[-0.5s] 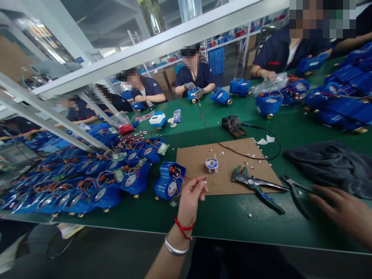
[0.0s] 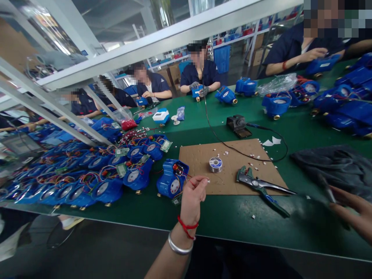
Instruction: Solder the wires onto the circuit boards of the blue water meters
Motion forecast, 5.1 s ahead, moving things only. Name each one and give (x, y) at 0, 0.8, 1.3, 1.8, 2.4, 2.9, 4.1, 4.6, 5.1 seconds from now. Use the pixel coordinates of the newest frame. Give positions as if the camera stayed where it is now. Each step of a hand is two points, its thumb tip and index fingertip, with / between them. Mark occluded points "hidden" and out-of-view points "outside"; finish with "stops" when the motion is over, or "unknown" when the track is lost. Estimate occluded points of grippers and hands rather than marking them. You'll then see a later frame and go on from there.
green circuit board with display: (177, 199) (177, 199) (177, 199) (177, 199) (177, 199) (177, 199) (177, 199) (177, 199) (192, 196)
small dark-handled wire cutters: (330, 195) (216, 188) (215, 188) (215, 190) (222, 189) (222, 198) (216, 197) (233, 206) (236, 202)
left hand: (208, 179)/(208, 180) (204, 182)/(205, 184) (203, 183)/(204, 184) (202, 184)/(204, 184) (197, 186)/(203, 178) (202, 191)/(206, 182) (203, 194)/(208, 184) (180, 211)/(178, 199) (187, 200)/(186, 200)
right hand: (328, 204)/(326, 187) (226, 197)/(216, 184) (226, 197)/(214, 184) (226, 198)/(214, 186) (227, 196)/(218, 185) (228, 204)/(215, 187) (227, 201)/(214, 190) (238, 213)/(228, 198) (221, 207)/(209, 193)

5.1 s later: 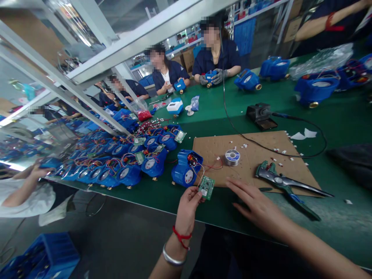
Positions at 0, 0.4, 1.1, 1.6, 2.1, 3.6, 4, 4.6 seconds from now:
blue water meter: (187, 168) (187, 168) (195, 162) (207, 152) (203, 154) stops
green circuit board with display: (206, 187) (205, 175) (221, 156) (234, 150) (231, 152) stops
blue-handled soldering iron: (281, 115) (281, 115) (281, 115) (281, 115) (281, 115) (300, 124) (300, 140) (302, 129)
left hand: (201, 190)/(200, 190) (191, 179)/(188, 174) (194, 162)/(185, 151) (207, 151)/(201, 139) (233, 166)/(230, 162) (225, 160)/(229, 159) (225, 161)/(227, 161) (225, 161)/(228, 162)
right hand: (237, 201)/(225, 185) (212, 177)/(201, 170) (221, 155)/(219, 150) (235, 149)/(233, 140) (233, 148)/(231, 143) (296, 117)/(298, 125) (295, 134)/(295, 139) (288, 125)/(291, 126)

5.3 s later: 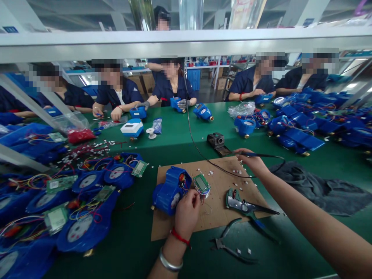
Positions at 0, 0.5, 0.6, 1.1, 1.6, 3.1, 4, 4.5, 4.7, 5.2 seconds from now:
blue-handled soldering iron: (248, 154) (252, 155) (251, 154) (253, 158) (254, 155) (246, 201) (245, 201) (245, 199) (244, 198) (247, 195)
right hand: (236, 157)/(235, 153) (247, 152)/(246, 155) (247, 150)/(245, 153) (245, 154)/(245, 156) (243, 155)/(245, 154) (230, 197)/(231, 196) (230, 198)/(230, 197) (231, 197)/(230, 196) (231, 197)/(231, 195) (234, 193)/(233, 191)

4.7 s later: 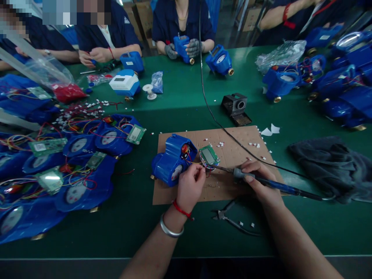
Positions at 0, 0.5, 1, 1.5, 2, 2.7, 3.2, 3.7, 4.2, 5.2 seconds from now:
blue-handled soldering iron: (264, 181) (269, 177) (266, 176) (264, 176) (265, 175) (264, 176) (264, 175) (263, 173) (268, 170) (280, 171)
left hand: (204, 170)/(205, 172) (203, 170)/(204, 172) (202, 169)/(204, 170) (202, 169)/(204, 170) (202, 169)/(203, 170) (201, 169)/(203, 169) (202, 169)/(203, 169) (202, 169)/(203, 170) (200, 168)/(202, 169) (217, 194)/(218, 196)
right hand: (245, 176)/(245, 174) (251, 172)/(250, 170) (248, 172)/(247, 170) (247, 171)/(245, 170) (248, 170)/(246, 169) (247, 171)/(245, 169) (247, 171)/(245, 169) (245, 168)/(244, 170) (256, 165)/(252, 166) (264, 162)/(259, 165)

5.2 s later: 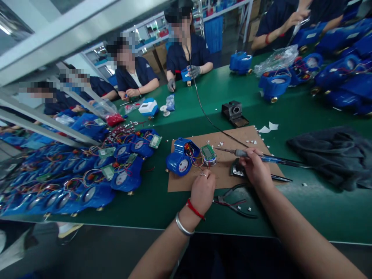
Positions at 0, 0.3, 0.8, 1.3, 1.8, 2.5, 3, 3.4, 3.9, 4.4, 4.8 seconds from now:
blue-handled soldering iron: (262, 157) (260, 158) (256, 159) (226, 180) (228, 173) (219, 156) (248, 166) (249, 167) (248, 172) stops
left hand: (214, 180)/(216, 182) (212, 186)/(214, 188) (216, 184)/(216, 187) (212, 182)/(214, 178) (211, 178)/(213, 179) (201, 161)/(202, 162) stops
right hand: (248, 151)/(246, 154) (249, 151)/(246, 154) (244, 155)/(237, 149) (213, 176)/(211, 170) (217, 170)/(215, 162) (215, 157)/(210, 147) (233, 160)/(238, 153) (235, 161)/(236, 161) (229, 167)/(231, 165) stops

